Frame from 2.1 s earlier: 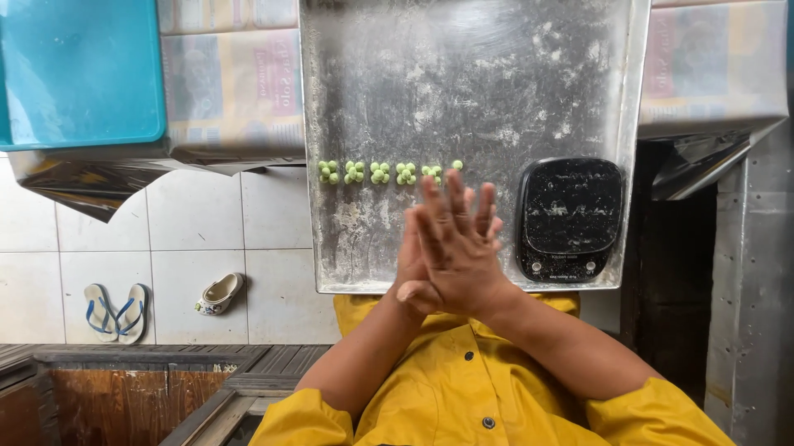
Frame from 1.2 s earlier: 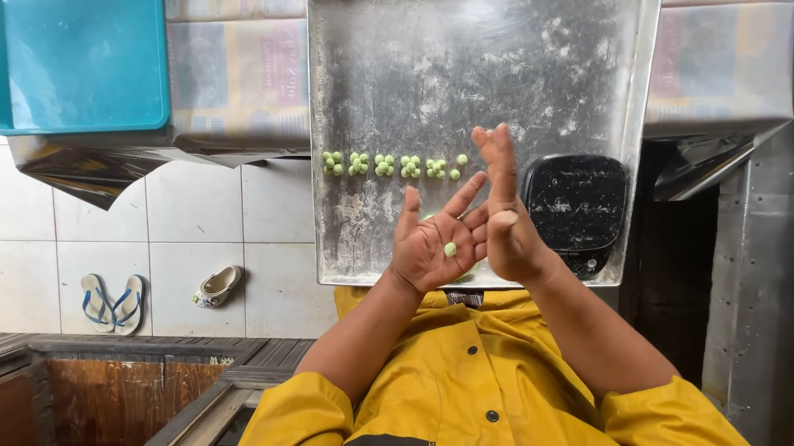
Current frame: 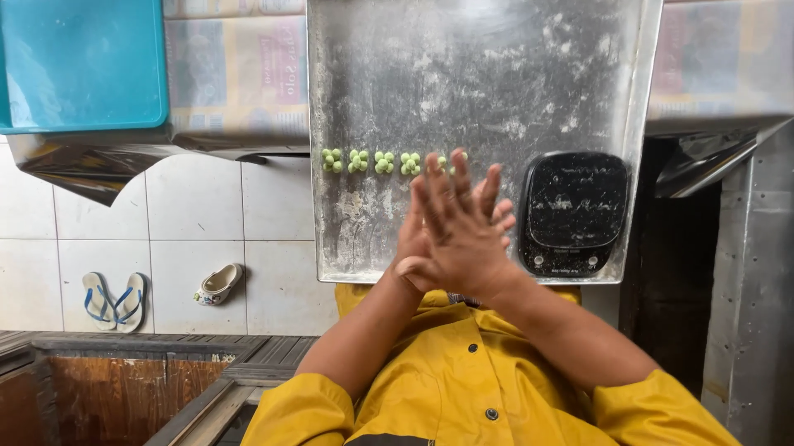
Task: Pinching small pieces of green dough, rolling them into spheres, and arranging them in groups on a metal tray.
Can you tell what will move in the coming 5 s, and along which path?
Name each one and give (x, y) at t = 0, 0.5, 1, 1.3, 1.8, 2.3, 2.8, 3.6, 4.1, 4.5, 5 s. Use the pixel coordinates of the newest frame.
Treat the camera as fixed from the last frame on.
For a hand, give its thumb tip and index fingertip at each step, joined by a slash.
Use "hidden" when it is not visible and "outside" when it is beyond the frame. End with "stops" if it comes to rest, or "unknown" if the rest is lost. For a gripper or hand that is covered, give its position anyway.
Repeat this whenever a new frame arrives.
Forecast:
small green dough ball: hidden (444, 258) (449, 249) (451, 244) (455, 235) (450, 238) (486, 165) (471, 141) stops
left hand: (404, 211)/(429, 161) (408, 198)/(485, 192) (413, 188)/(490, 192) (406, 185)/(488, 183) (406, 185)/(489, 179) (406, 187)/(485, 179) (408, 195)/(477, 189) (465, 251)/(505, 248) (468, 254)/(505, 251) stops
right hand: (428, 256)/(446, 159) (445, 271)/(440, 247) (394, 282)/(405, 206) (395, 305)/(398, 221) (466, 236)/(468, 220) (454, 252)/(455, 235) (494, 166)/(491, 163) (479, 148)/(478, 140) (478, 153)/(477, 142) (482, 147)/(478, 143) (485, 141)/(480, 140)

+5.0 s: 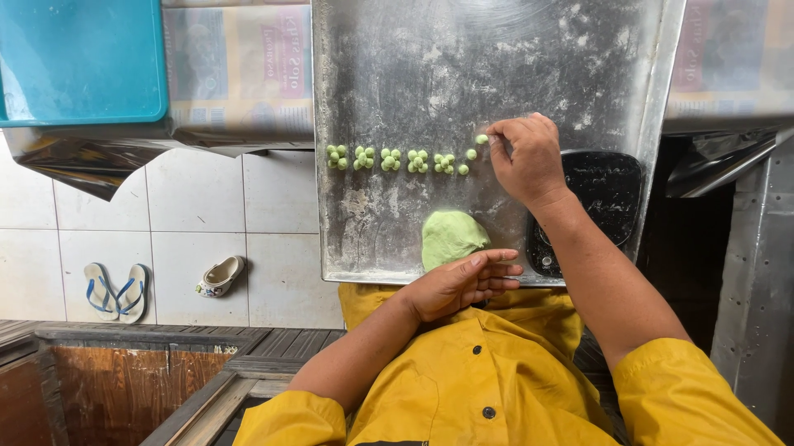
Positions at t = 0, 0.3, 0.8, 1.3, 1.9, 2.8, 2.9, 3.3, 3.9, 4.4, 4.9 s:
left hand: (479, 256)/(513, 252) (447, 248)/(468, 233) (366, 212)/(371, 198) (468, 272)/(485, 216) (479, 254)/(475, 233) (478, 251)/(477, 226) (475, 251)/(477, 236) (476, 250)/(475, 237) (483, 258)/(482, 230) (507, 244)/(514, 233) (474, 258)/(501, 242)
right hand: (495, 138)/(490, 137) (524, 161)/(542, 146) (521, 182)/(548, 149) (467, 251)/(475, 245) (483, 247)/(478, 239) (482, 243)/(473, 236) (483, 245)/(476, 238) (482, 242)/(479, 236) (538, 244)/(531, 227) (497, 248)/(507, 243) (462, 309)/(485, 193)

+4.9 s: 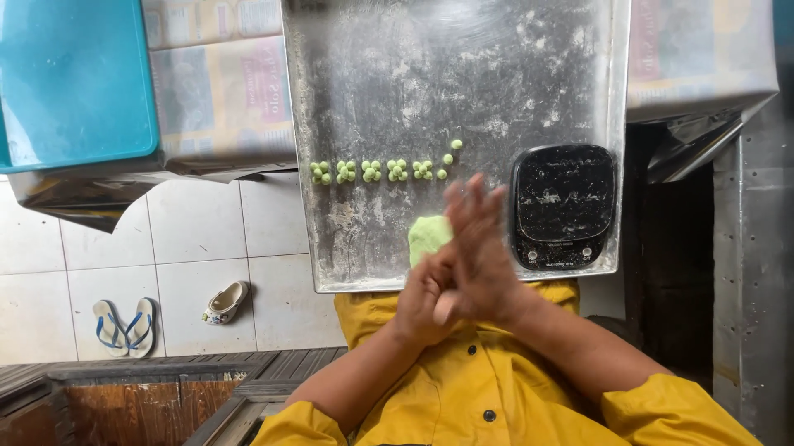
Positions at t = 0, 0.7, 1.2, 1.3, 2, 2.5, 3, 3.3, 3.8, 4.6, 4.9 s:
left hand: (454, 260)/(480, 242) (365, 226)/(434, 189) (390, 225)/(451, 195) (399, 229)/(463, 202) (400, 209)/(472, 196) (395, 208)/(454, 183) (407, 205)/(478, 186) (401, 211)/(476, 194) (392, 215)/(467, 201) (401, 200)/(485, 187) (397, 204)/(474, 184)
right hand: (442, 309)/(454, 196) (394, 333)/(397, 240) (385, 336)/(381, 271) (405, 305)/(423, 216) (393, 307)/(395, 215) (395, 340)/(401, 250) (451, 289)/(461, 176) (397, 329)/(398, 232) (417, 276)/(429, 195) (493, 219)/(489, 209) (450, 271)/(455, 250)

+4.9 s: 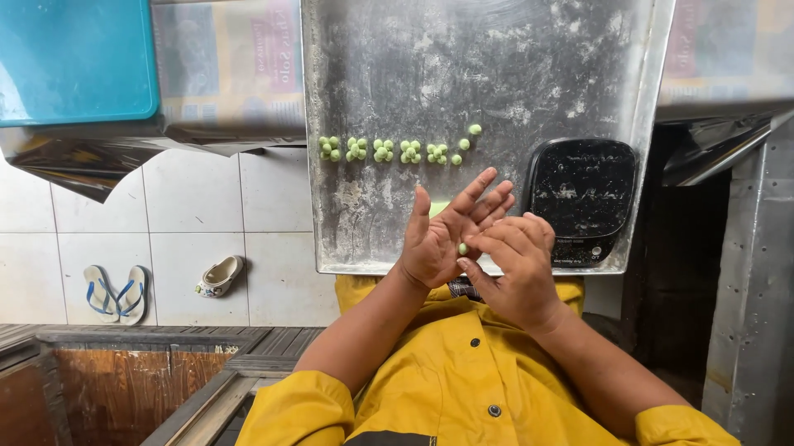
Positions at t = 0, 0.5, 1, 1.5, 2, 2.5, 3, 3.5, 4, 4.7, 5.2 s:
small green dough ball: (463, 249) (486, 151) (477, 144) stops
small green dough ball: hidden hidden hidden hidden hidden hidden hidden hidden (481, 238) (552, 199) hidden
left hand: (409, 189)/(490, 173) (409, 216)/(440, 210) (424, 228)/(451, 222) (428, 229)/(453, 224) (430, 227)/(453, 224) (447, 258)/(458, 205) (469, 250)/(472, 228) (471, 252)/(475, 239) (471, 250)/(471, 237) (478, 242)/(476, 218) (501, 263)/(526, 240)
right hand: (459, 262)/(467, 241) (491, 158)/(490, 149) (484, 153)/(483, 143) (488, 152)/(487, 145) (482, 156)/(484, 142) (459, 239)/(466, 221) (480, 247)/(477, 238) (479, 249)/(477, 244) (481, 244)/(479, 235) (539, 218)/(555, 200) (486, 277)/(479, 184)

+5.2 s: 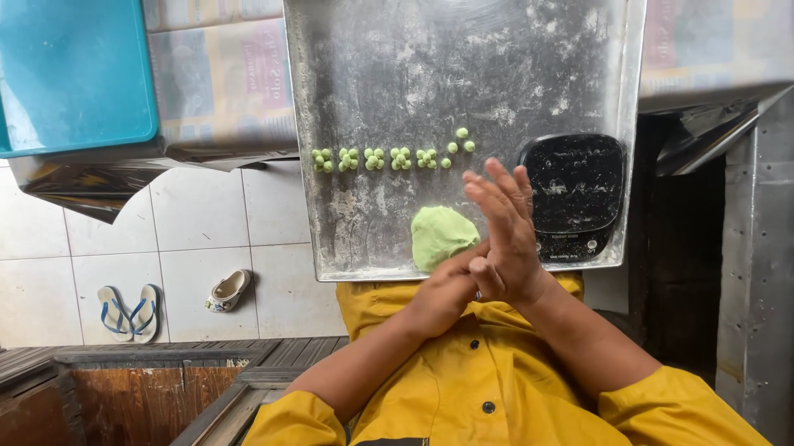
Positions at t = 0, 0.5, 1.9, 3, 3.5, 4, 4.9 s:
small green dough ball: hidden hidden hidden hidden (445, 260) (442, 252) (475, 161)
left hand: (492, 263)/(516, 239) (370, 226)/(441, 182) (397, 206)/(473, 185) (397, 200)/(474, 187) (404, 195)/(479, 181) (391, 194)/(480, 178) (381, 225)/(406, 216)
right hand: (475, 278)/(465, 188) (395, 387)/(367, 302) (388, 320)/(393, 222) (393, 312)/(395, 237) (447, 286)/(446, 175) (445, 237)/(464, 163) (483, 167)/(481, 161)

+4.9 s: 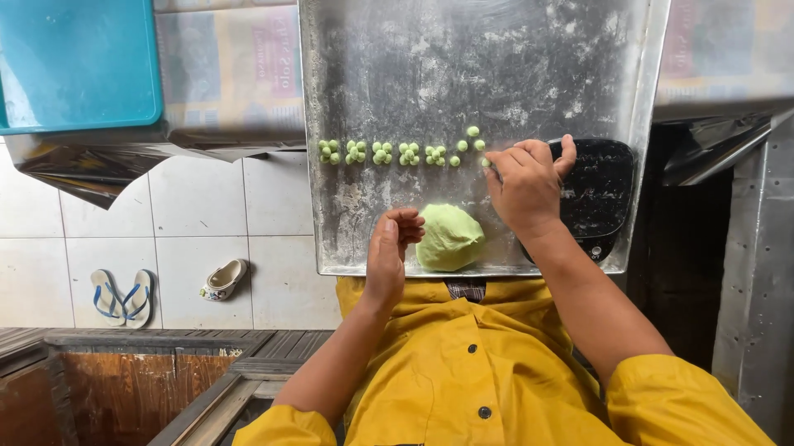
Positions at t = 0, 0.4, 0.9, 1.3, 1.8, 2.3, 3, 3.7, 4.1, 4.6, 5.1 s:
small green dough piece: hidden hidden hidden hidden hidden hidden hidden (498, 246) (575, 202) (476, 234) (461, 249)
left hand: (388, 222)/(414, 214) (398, 226)/(421, 220) (402, 228)/(424, 223) (403, 229)/(425, 224) (409, 231)/(429, 227) (409, 230)/(428, 225) (472, 251)/(474, 230) (474, 248)/(471, 238) (477, 246)/(473, 222) (464, 228)/(470, 221) (465, 251)/(464, 242)
right hand: (492, 169)/(492, 162) (488, 172)/(485, 161) (487, 173)/(487, 167) (489, 173)/(489, 168) (458, 175)/(454, 162) (466, 175)/(461, 167) (482, 249)/(479, 238) (504, 254)/(498, 245) (569, 209)/(587, 196) (492, 242)/(499, 226) (468, 251)/(465, 253)

